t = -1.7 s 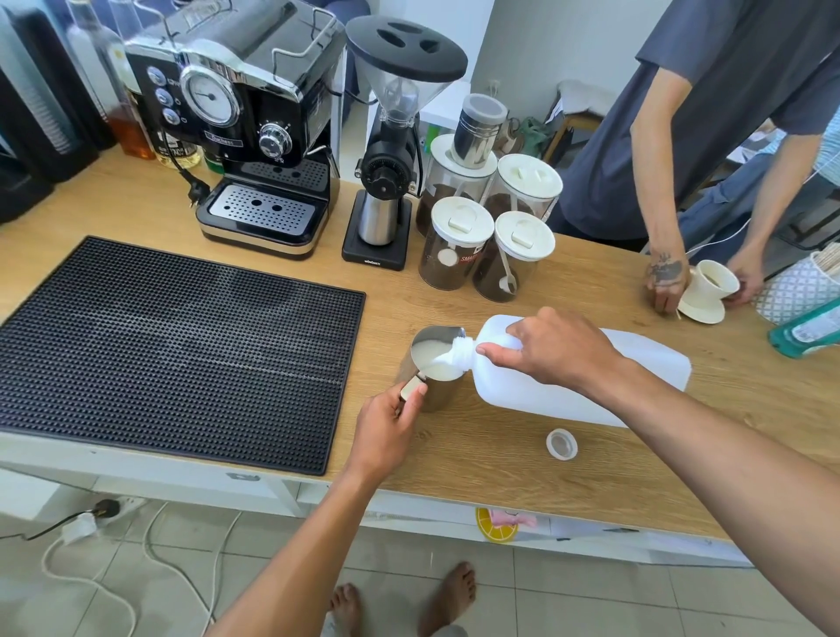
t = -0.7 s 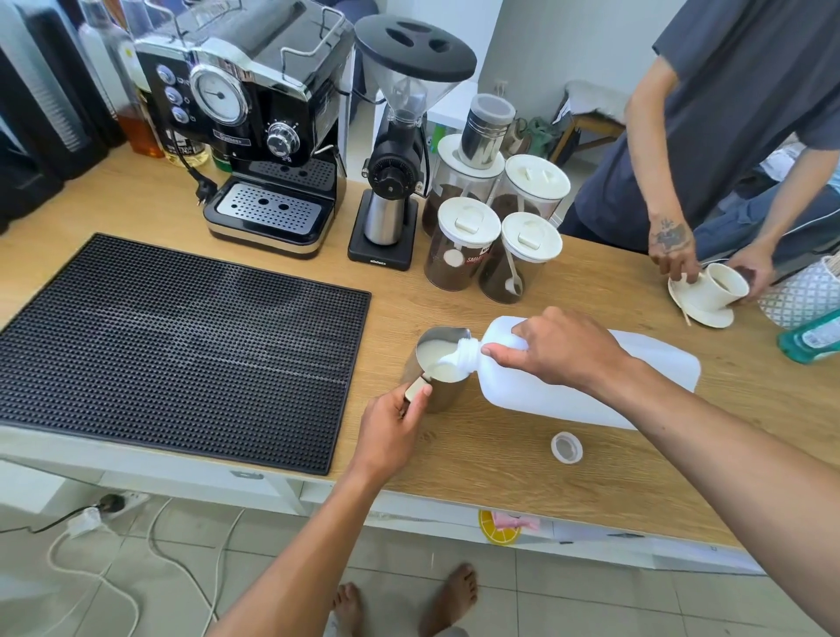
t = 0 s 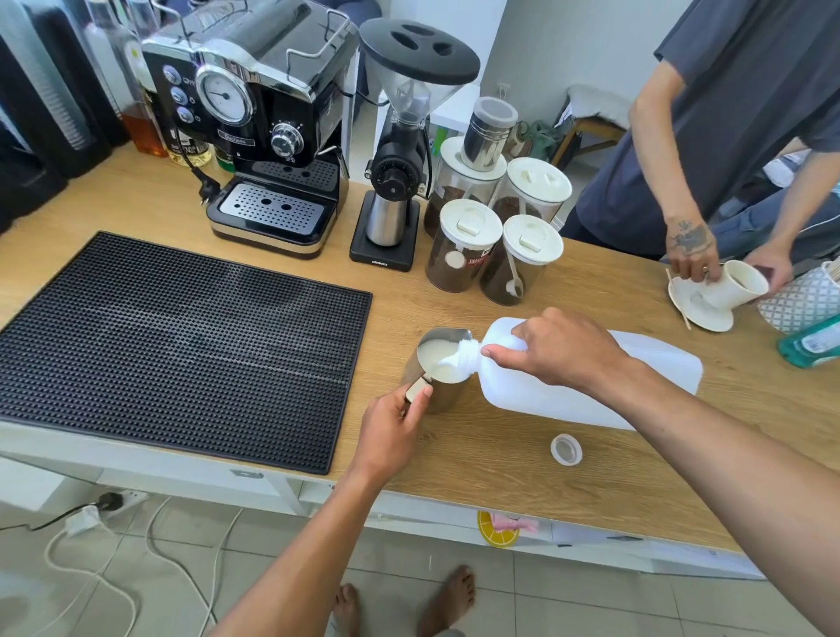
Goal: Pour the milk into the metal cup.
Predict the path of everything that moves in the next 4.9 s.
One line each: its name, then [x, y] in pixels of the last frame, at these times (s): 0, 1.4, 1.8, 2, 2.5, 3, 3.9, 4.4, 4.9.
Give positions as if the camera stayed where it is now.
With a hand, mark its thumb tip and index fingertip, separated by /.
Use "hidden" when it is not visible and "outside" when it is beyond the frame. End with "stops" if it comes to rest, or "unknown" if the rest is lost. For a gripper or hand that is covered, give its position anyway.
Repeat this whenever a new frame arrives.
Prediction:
white plastic milk bottle: [585, 386] [568, 358] [539, 358] [539, 366] [543, 381] [548, 385] [552, 386] [551, 380] [554, 372]
small white bottle cap: [566, 449] [566, 449] [566, 449] [566, 449] [566, 449] [566, 449] [574, 447] [648, 379] [641, 335]
left hand: [426, 386]/[411, 418] [429, 385]/[408, 419] [430, 384]/[408, 419] [429, 383]/[407, 418] [428, 385]/[409, 420] [441, 390]/[419, 379] [568, 416]/[517, 333] [565, 411]/[517, 332] [564, 410]/[509, 327]
right hand: [485, 344]/[549, 354] [577, 273]/[608, 327] [592, 297]/[577, 335] [601, 318]/[580, 357] [616, 361]/[587, 395] [627, 365]/[578, 387] [557, 448]/[566, 429] [629, 387]/[652, 347] [620, 360]/[621, 295]

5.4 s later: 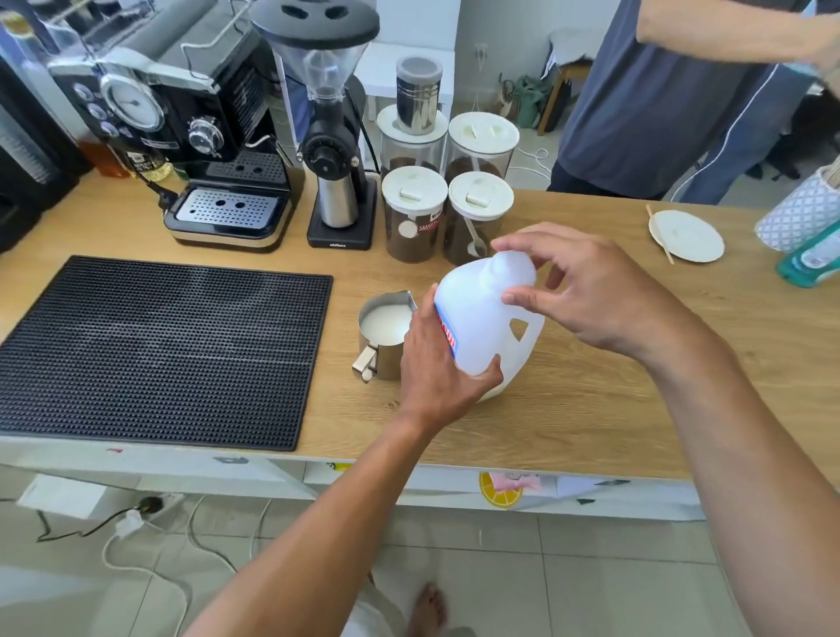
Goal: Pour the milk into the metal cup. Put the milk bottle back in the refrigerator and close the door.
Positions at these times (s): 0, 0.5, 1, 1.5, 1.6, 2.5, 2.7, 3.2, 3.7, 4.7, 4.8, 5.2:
white plastic milk bottle: [486, 324] [483, 329] [485, 329] [488, 332] [486, 330] [489, 332] [491, 333] [498, 336] [505, 354] outside outside outside
small white bottle cap: [513, 268] [512, 273] [516, 267] [519, 266] [519, 264] [520, 266] [524, 267] [518, 270] [530, 291] outside outside outside
left hand: [502, 356]/[434, 287] [503, 355]/[436, 284] [503, 357]/[439, 284] [504, 358]/[443, 284] [504, 359]/[443, 281] [509, 356]/[448, 285] [512, 357]/[452, 285] [518, 381]/[459, 302] [527, 417]/[472, 344] outside/[708, 590] outside outside
right hand: [502, 293]/[488, 242] [533, 284]/[473, 259] [482, 291]/[485, 246] [467, 289]/[533, 257] [467, 276]/[528, 261] [489, 284]/[497, 234] [491, 284]/[506, 240] [517, 301]/[517, 257] [544, 351]/[540, 342] outside outside outside

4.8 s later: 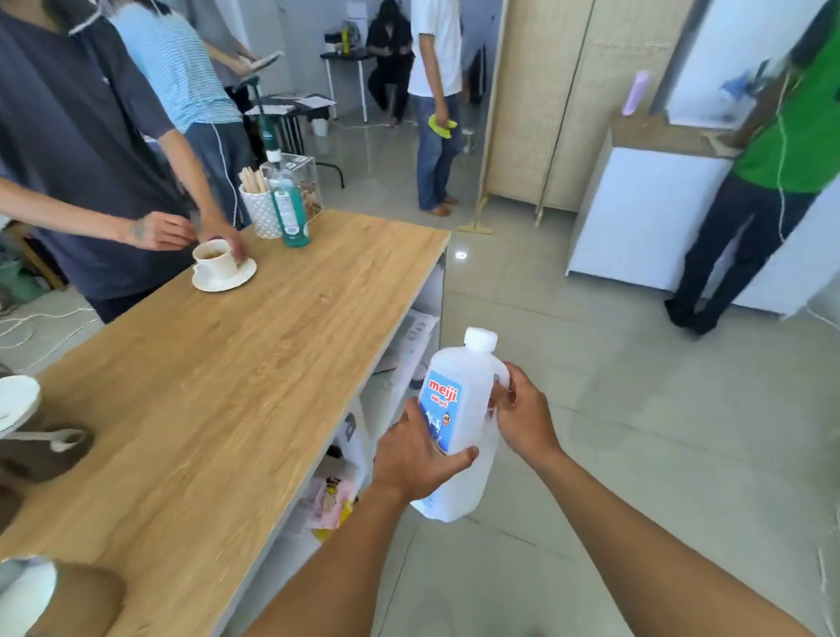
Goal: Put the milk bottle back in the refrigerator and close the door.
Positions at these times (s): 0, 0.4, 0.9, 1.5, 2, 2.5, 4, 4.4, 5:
white plastic milk bottle: [459, 427] [630, 439] outside outside outside outside outside outside outside
small white bottle cap: [480, 339] [679, 365] outside outside outside outside outside outside outside
left hand: [477, 448]/[428, 412] [653, 466]/[606, 420] outside outside outside outside outside outside outside
right hand: [496, 383]/[488, 370] [682, 412]/[675, 398] outside outside outside outside outside outside outside

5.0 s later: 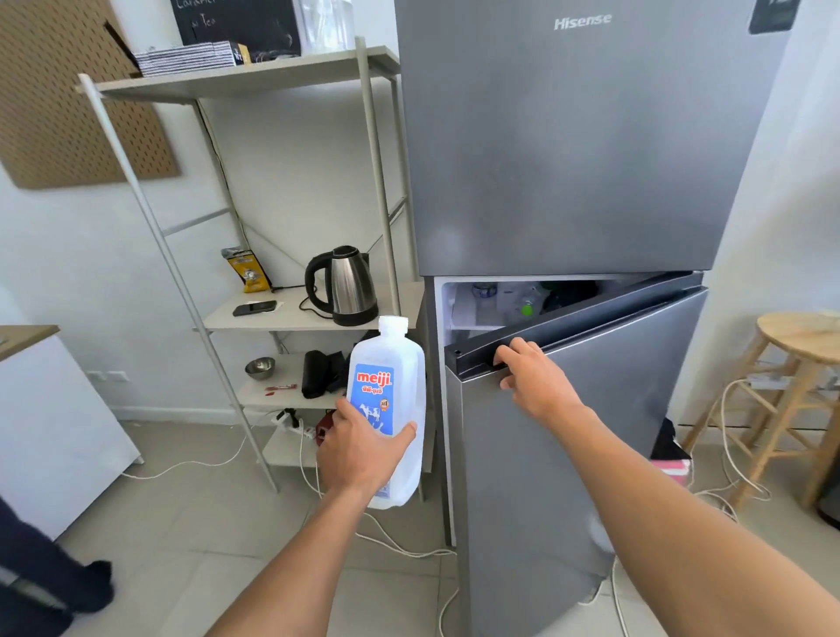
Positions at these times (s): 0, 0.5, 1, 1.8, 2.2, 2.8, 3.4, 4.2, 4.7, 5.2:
white plastic milk bottle: [387, 412] [451, 465] [518, 486] [719, 537] [691, 530] [584, 529] [540, 517] [579, 544] [596, 544] [620, 560]
small white bottle cap: [392, 324] [455, 358] [537, 367] [776, 401] [743, 404] [609, 428] [540, 481] [583, 550] [600, 549] [628, 563]
gray lower refrigerator door: [564, 466] [593, 508] [626, 537] [739, 594] [736, 589] [785, 546] stops
left hand: [410, 421]/[352, 413] [480, 482]/[411, 471] [555, 510]/[474, 486] [772, 577]/[659, 515] [744, 572]/[635, 506] [612, 572]/[550, 501] [550, 544]/[520, 494] [568, 567]/[563, 520] [581, 571]/[579, 514] [590, 571]/[607, 524]
right hand: [509, 376]/[500, 361] [598, 438]/[572, 405] [668, 458]/[708, 414] outside outside [633, 485]/[633, 490] [563, 511]/[565, 504] [593, 575]/[595, 567] [607, 574]/[607, 564] [618, 593]/[624, 586]

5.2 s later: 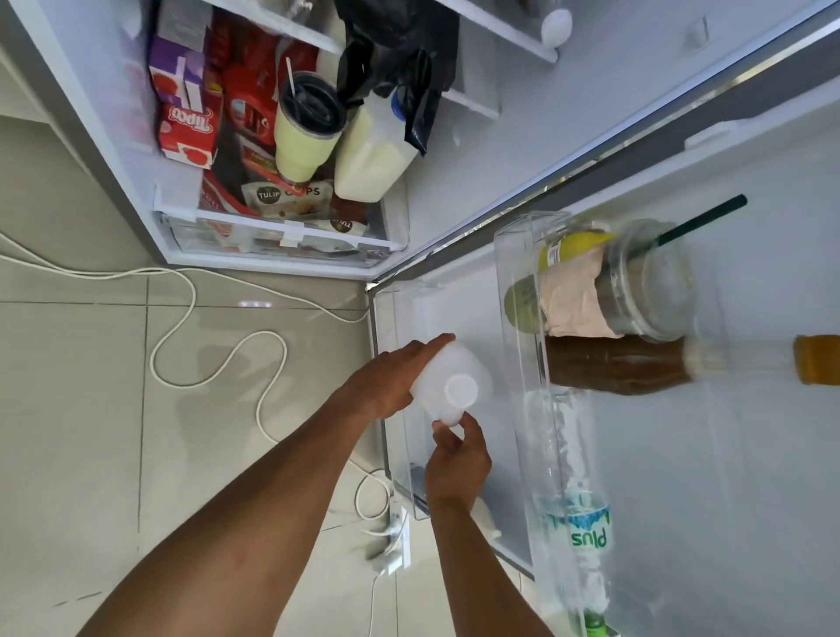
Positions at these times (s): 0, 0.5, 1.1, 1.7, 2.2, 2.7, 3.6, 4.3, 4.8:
white plastic milk bottle: [450, 382] [454, 385] [463, 377] [464, 368] hidden hidden hidden hidden hidden
small white bottle cap: [461, 390] [475, 392] [490, 382] hidden hidden hidden hidden hidden hidden
gray lower refrigerator door: [650, 414] [650, 414] [650, 414] [650, 414] [650, 414] [650, 414] [635, 425] [603, 423] [584, 392]
left hand: [402, 393]/[449, 333] [421, 386]/[448, 348] [431, 369]/[443, 343] [429, 347]/[407, 346] [545, 428]/[513, 435] unknown
right hand: [435, 426]/[444, 416] [434, 417]/[432, 415] [445, 412]/[443, 415] [444, 420]/[427, 418] [552, 473]/[518, 476] unknown

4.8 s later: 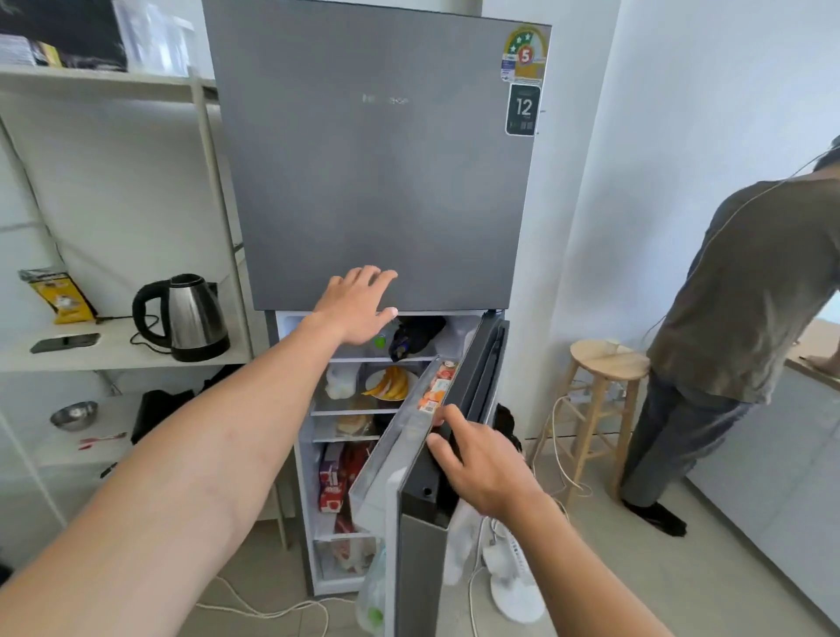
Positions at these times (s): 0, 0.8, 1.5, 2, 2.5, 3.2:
gray lower refrigerator door: [440, 499] [403, 470] [403, 451] stops
left hand: [393, 305]/[391, 270] [348, 258]/[360, 218] [347, 254]/[357, 222] stops
right hand: [431, 431]/[435, 426] [348, 376]/[358, 396] [304, 350]/[319, 364] [306, 345]/[309, 339] [345, 338]/[350, 332] [347, 336]/[350, 331]

